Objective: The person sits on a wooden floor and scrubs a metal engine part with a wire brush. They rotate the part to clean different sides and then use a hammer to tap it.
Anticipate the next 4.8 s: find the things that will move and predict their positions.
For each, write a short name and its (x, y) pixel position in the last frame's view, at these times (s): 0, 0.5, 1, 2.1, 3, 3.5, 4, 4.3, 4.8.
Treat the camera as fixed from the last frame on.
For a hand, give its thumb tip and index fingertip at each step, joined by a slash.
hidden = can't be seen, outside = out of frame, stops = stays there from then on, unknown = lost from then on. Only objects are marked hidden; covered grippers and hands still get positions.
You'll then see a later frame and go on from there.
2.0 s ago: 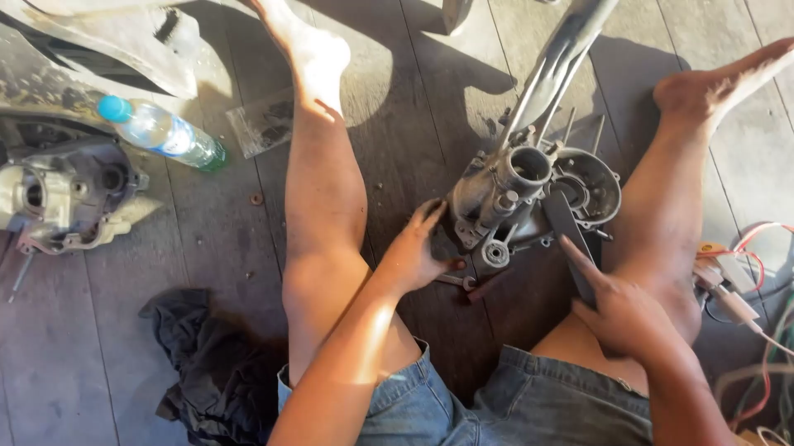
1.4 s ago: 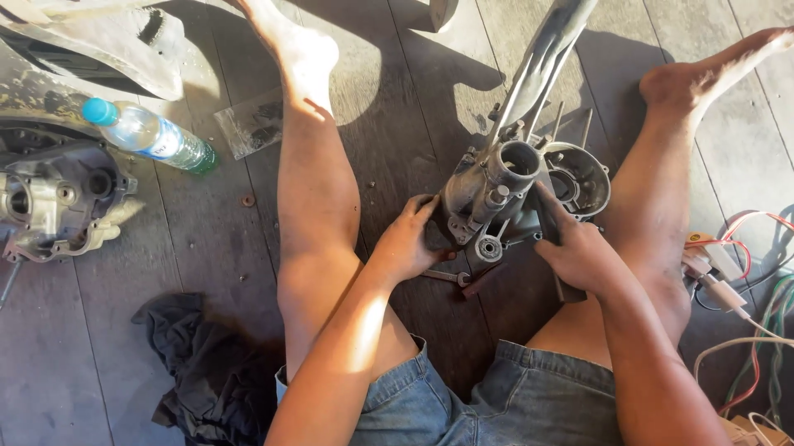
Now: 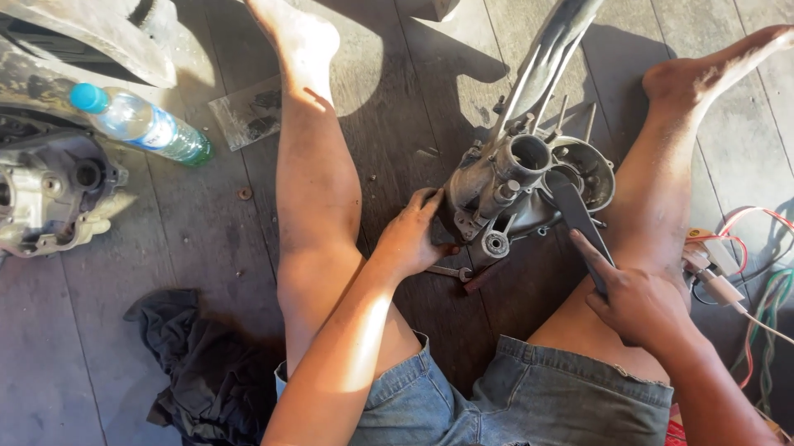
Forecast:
long flat metal bar tool: (594, 253) (598, 271) (603, 256) (611, 270) (582, 245) (575, 241) (573, 242) (595, 274) (596, 269)
right hand: (601, 290)/(582, 231) (606, 310)/(591, 237) (616, 297)/(585, 231) (622, 303)/(588, 235) (588, 280)/(562, 208) (573, 274)/(559, 211) (568, 266)/(554, 203) (598, 297)/(582, 235) (594, 292)/(576, 229)

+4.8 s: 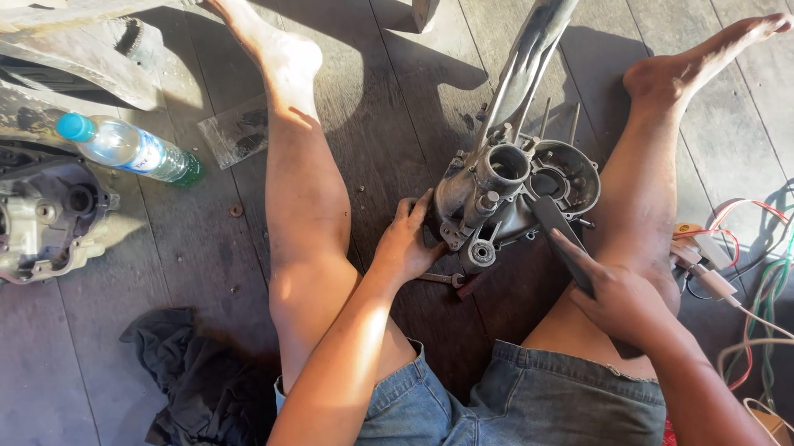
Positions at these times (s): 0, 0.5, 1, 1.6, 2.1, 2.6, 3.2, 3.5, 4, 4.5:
long flat metal bar tool: (582, 271) (576, 273) (546, 271) (545, 261) (538, 279) (555, 284) (593, 253) (582, 243) (583, 252) (565, 254)
right hand: (582, 294)/(561, 233) (569, 295)/(556, 230) (530, 287)/(529, 223) (527, 267)/(526, 209) (518, 291)/(525, 227) (544, 298)/(542, 237) (599, 276)/(566, 228) (581, 266)/(552, 215) (585, 271)/(553, 221) (563, 276)/(540, 215)

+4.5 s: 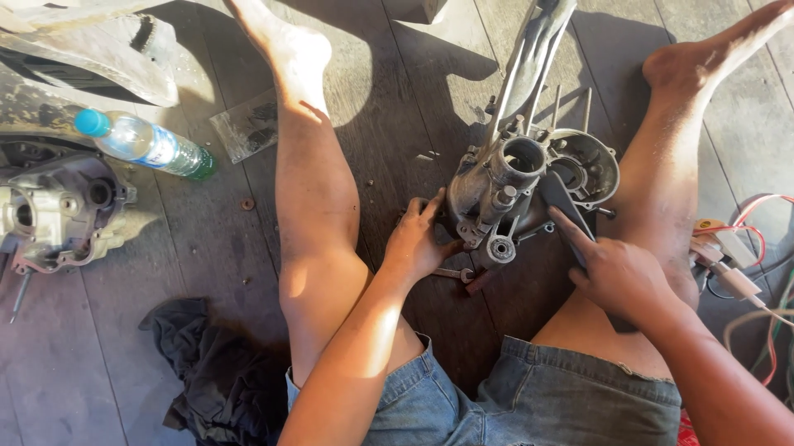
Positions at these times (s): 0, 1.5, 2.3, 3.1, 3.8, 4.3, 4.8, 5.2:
metal engine casing with long arm: (522, 168) (519, 155) (510, 152) (518, 143) (529, 149) stops
long flat metal bar tool: (583, 249) (438, 242) (421, 233) (445, 235) (457, 238) (462, 227) (455, 258) (450, 262)
left hand: (463, 248)/(441, 190) (437, 208)/(429, 186) (441, 200)/(446, 187) (461, 226)/(460, 192) (472, 222)/(471, 183) (477, 215)/(478, 174) (464, 236)/(457, 204) (457, 229)/(447, 209)
right hand: (581, 271)/(558, 208) (483, 195)/(495, 161) (479, 225)/(488, 195) (506, 184)/(508, 155) stops

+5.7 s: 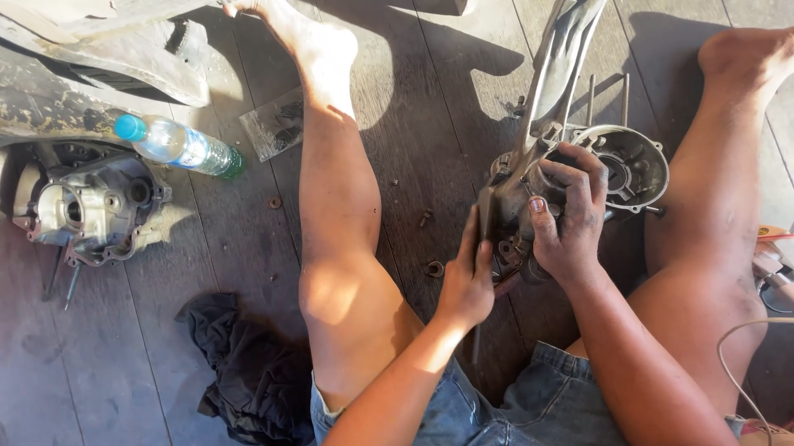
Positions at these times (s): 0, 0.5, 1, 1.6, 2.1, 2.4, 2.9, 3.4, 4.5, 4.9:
metal engine casing with long arm: (558, 155) (555, 156) (556, 157) (557, 165) (557, 169) (557, 168) (554, 161) (554, 165) (560, 174) (565, 173)
long flat metal bar tool: (480, 271) (481, 278) (482, 280) (464, 287) (437, 284) (449, 217) (461, 250) (476, 271) (478, 281) (465, 267)
left hand: (483, 241)/(475, 208) (482, 258)/(471, 224) (491, 253)/(475, 219) (473, 253)/(465, 223) (458, 254)/(459, 234) (472, 189)/(476, 180) (479, 222)/(474, 197) (477, 237)/(462, 209) (492, 254)/(491, 211) (476, 240)/(477, 202)
right hand: (532, 198)/(542, 161) (528, 198)/(538, 161) (529, 202)/(541, 164) (529, 213)/(539, 175) (519, 229)/(527, 194) (514, 243)/(522, 210) (523, 217)/(528, 183) (522, 202)/(525, 172) (557, 216)/(545, 159) (548, 223)/(542, 165)

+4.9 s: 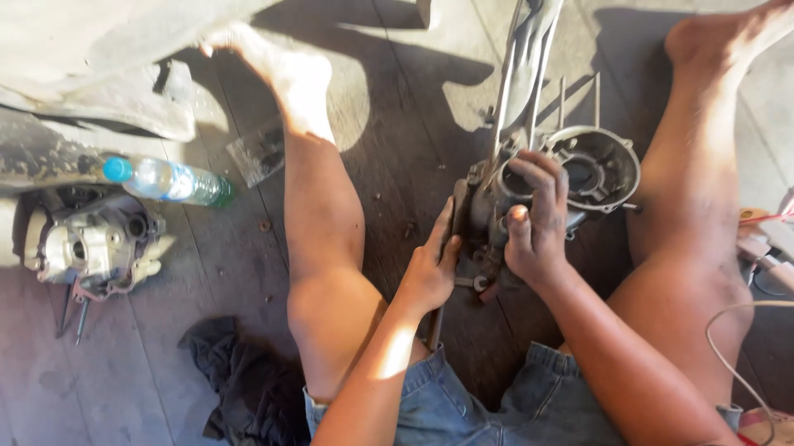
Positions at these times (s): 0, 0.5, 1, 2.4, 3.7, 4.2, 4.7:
metal engine casing with long arm: (530, 166) (531, 158) (527, 170) (518, 164) (512, 177) (511, 171) (515, 182)
long flat metal bar tool: (447, 264) (450, 260) (452, 275) (432, 269) (437, 280) stops
left hand: (455, 237)/(455, 199) (460, 241)/(462, 199) (464, 258)/(467, 215) (434, 263)/(428, 239) (444, 268)/(432, 238) (435, 253)/(425, 219) (445, 266)/(437, 229)
right hand: (515, 217)/(509, 160) (513, 207)/(513, 154) (561, 209)/(549, 149) (495, 236)/(503, 214) (494, 240)/(521, 198) (500, 226)/(510, 196) (496, 251)/(525, 231)

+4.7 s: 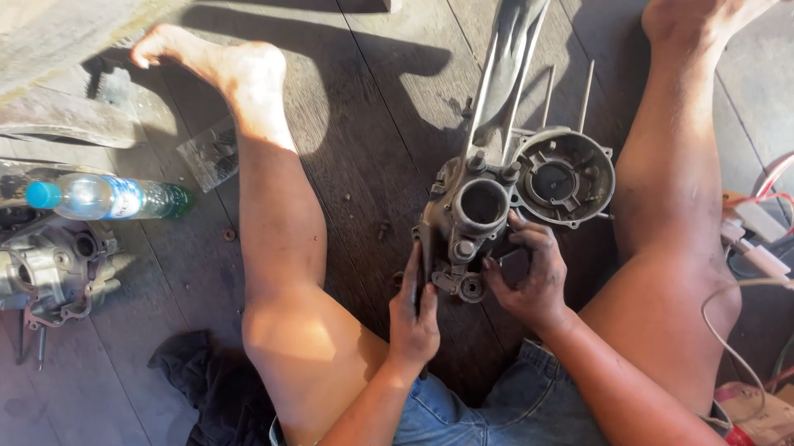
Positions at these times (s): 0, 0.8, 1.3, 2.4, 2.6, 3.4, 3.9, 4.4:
metal engine casing with long arm: (499, 186) (481, 198) (483, 203) (489, 195) (488, 192) (492, 185) (497, 188) (511, 190)
long flat metal bar tool: (419, 297) (412, 294) (405, 292) (417, 281) (413, 303) (407, 270) (434, 338) (424, 277)
left hand: (429, 283)/(419, 241) (416, 268)/(404, 236) (413, 268)/(407, 232) (424, 278)/(417, 232) (418, 282)/(415, 236) (413, 248)/(409, 202) (443, 350)/(440, 295) (434, 299)/(421, 279)
right hand: (483, 260)/(512, 238) (467, 274)/(492, 235) (463, 273)/(497, 231) (466, 268)/(505, 218) (469, 261)/(512, 205) (467, 258)/(506, 190) (493, 255)/(519, 186) (511, 293)/(541, 232)

